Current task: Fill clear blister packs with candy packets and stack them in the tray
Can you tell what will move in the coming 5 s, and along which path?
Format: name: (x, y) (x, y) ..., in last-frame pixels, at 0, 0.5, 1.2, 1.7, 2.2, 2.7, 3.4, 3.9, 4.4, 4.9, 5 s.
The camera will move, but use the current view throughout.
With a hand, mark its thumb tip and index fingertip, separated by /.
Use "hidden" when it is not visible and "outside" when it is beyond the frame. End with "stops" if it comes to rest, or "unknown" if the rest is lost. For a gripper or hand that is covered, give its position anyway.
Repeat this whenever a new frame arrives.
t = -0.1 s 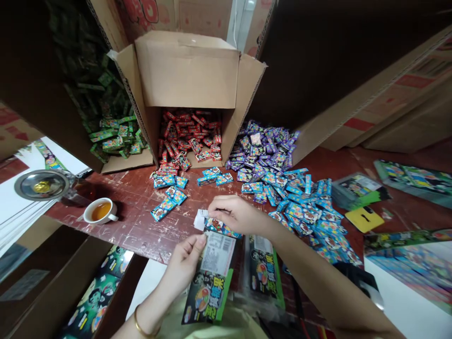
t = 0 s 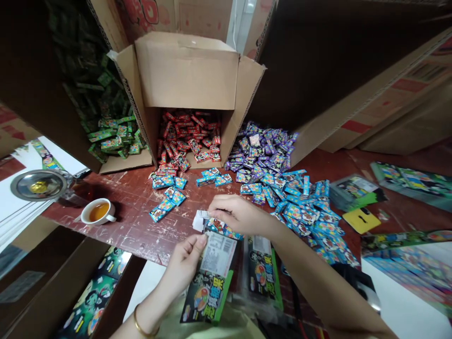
clear blister pack with black-green card: (209, 278) (197, 275) (188, 246) (192, 259) (193, 274) (193, 275) (179, 269) (171, 258) (176, 266) (173, 264) (173, 261)
purple candy packet: hidden hidden (229, 163) (239, 190) (195, 210) (206, 221) hidden hidden hidden hidden hidden
red candy packet: hidden hidden hidden hidden hidden hidden hidden (184, 174) (182, 213) (174, 219) (176, 220)
left hand: (208, 236)/(214, 248) (194, 232)/(200, 240) (190, 227)/(174, 207) (198, 233)/(184, 221) (200, 244)/(185, 230) (203, 241)/(188, 222) (183, 238)/(171, 232) (169, 228)/(161, 225) (179, 230)/(166, 227) (178, 231)/(164, 226) (177, 231)/(166, 219)
right hand: (211, 211)/(213, 220) (205, 239)/(210, 233) (225, 164)/(229, 156) (240, 195)/(240, 191) (199, 205)/(209, 207) (208, 222)/(199, 201) (186, 200)/(187, 201) (180, 171)/(186, 165) (176, 212)/(178, 207) (181, 220)/(177, 213) (182, 222)/(178, 218)

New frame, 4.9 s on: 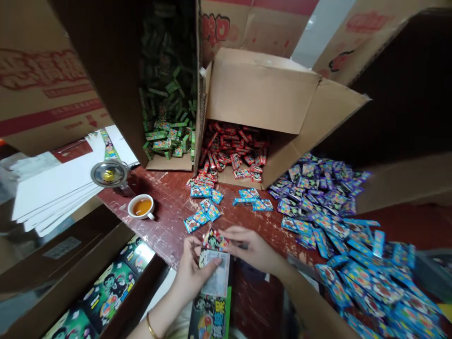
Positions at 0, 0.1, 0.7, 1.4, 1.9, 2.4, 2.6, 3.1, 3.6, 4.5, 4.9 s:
clear blister pack with black-green card: (211, 297) (212, 293) (206, 255) (209, 239) (211, 296) (224, 316) (221, 320) (220, 319) (221, 316) (221, 314) (218, 317)
red candy packet: (215, 241) (217, 243) (212, 231) hidden hidden hidden hidden hidden hidden hidden hidden
green candy packet: hidden hidden hidden (164, 145) (233, 213) (242, 258) (228, 262) (225, 262) (231, 263) hidden hidden
left hand: (219, 257)/(202, 244) (218, 257)/(204, 237) (209, 247)/(200, 234) (211, 243)/(202, 234) (222, 255)/(214, 256) (238, 274)/(219, 252) (234, 273)/(222, 242) (230, 275)/(223, 261) (229, 275)/(221, 257) (231, 273)/(217, 247) (220, 265)/(218, 260)
right hand: (225, 247)/(218, 234) (225, 249)/(218, 241) (200, 233)/(202, 229) (175, 159)/(167, 155) (238, 206)/(240, 200) (228, 253)/(224, 239) (231, 268)/(226, 255) (239, 270)/(233, 263) (250, 282)/(252, 268) (245, 279)/(244, 268) (235, 270)/(233, 267)

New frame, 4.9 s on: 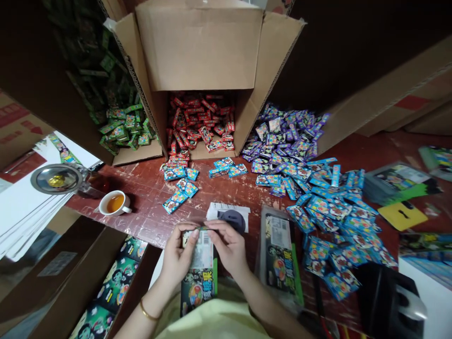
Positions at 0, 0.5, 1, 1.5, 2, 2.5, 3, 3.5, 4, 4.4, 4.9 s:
clear blister pack with black-green card: (198, 273) (199, 274) (202, 274) (208, 265) (206, 266) (204, 266) (206, 263) (205, 263) (204, 268) (206, 270) (206, 214)
left hand: (197, 233)/(195, 229) (190, 227)/(192, 225) (205, 234)/(200, 232) (218, 223)/(215, 224) (212, 222)/(210, 223) (210, 220)/(207, 222) (215, 219)/(210, 220) (213, 224)/(206, 221) (217, 233)/(207, 225) (216, 231)/(205, 220) (138, 236)/(165, 202)
right hand: (210, 232)/(209, 230) (201, 228)/(201, 227) (212, 235)/(209, 235) (233, 207)/(234, 205) (226, 209)/(231, 187) (233, 202)/(228, 189) (229, 210)/(232, 193) (234, 199)/(239, 186) (212, 225)/(211, 205) (210, 225)/(210, 211) (236, 210)/(245, 189)

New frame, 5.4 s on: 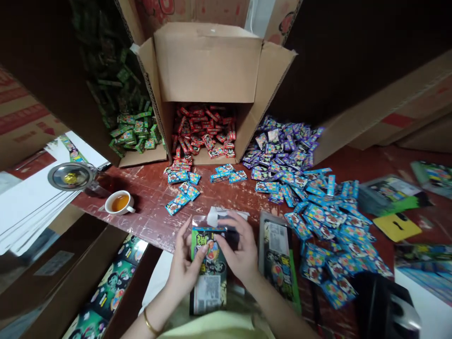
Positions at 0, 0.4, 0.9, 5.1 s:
clear blister pack with black-green card: (209, 269) (209, 270) (211, 270) outside
left hand: (204, 245)/(188, 220) (202, 233)/(204, 234) (207, 227)/(207, 226) (246, 249)/(240, 232)
right hand: (220, 234)/(233, 213) (224, 237)/(234, 223) (219, 227)/(227, 211) outside

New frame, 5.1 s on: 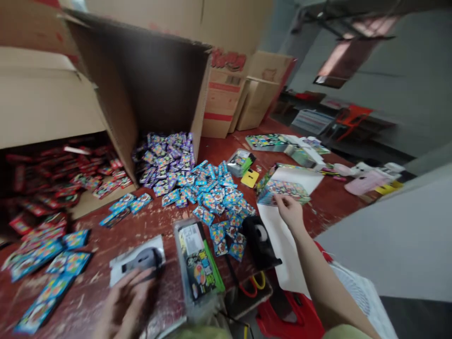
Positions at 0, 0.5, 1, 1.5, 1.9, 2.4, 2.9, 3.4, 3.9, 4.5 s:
clear blister pack with black-green card: (198, 261) (196, 265) (160, 279) (158, 295) outside (160, 301) (133, 309) (113, 292) (122, 302) hidden
left hand: (145, 291)/(143, 272) (198, 306)/(202, 269) (184, 271)/(164, 242) (169, 290)/(163, 262) (160, 290)/(167, 274) (139, 307)/(140, 324) (129, 277)/(137, 291) (106, 256)/(114, 268) (104, 266)/(116, 272) unknown
right hand: (272, 195)/(269, 201) (178, 239)/(183, 231) (173, 261)/(182, 267) (162, 283)/(165, 283) (170, 272)/(172, 273) (177, 245)/(173, 257) (153, 261)/(158, 257) (128, 329)/(139, 321) (132, 279)/(128, 287) (155, 198)/(151, 198)

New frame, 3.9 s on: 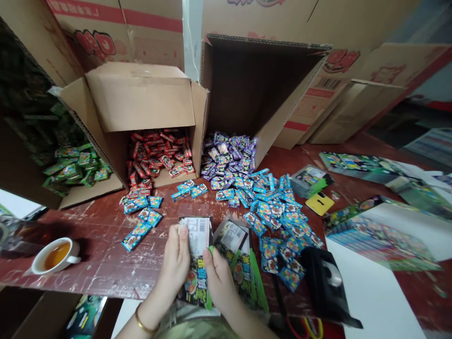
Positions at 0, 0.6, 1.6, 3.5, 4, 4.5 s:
clear blister pack with black-green card: (196, 263) hidden (151, 276) hidden (160, 282) (157, 283)
blue candy packet: hidden (218, 182) (218, 199) hidden hidden hidden
purple candy packet: hidden hidden hidden hidden (231, 186) (194, 197)
right hand: (202, 249)/(193, 254) (214, 190)/(211, 189) (218, 207)/(213, 196) unknown

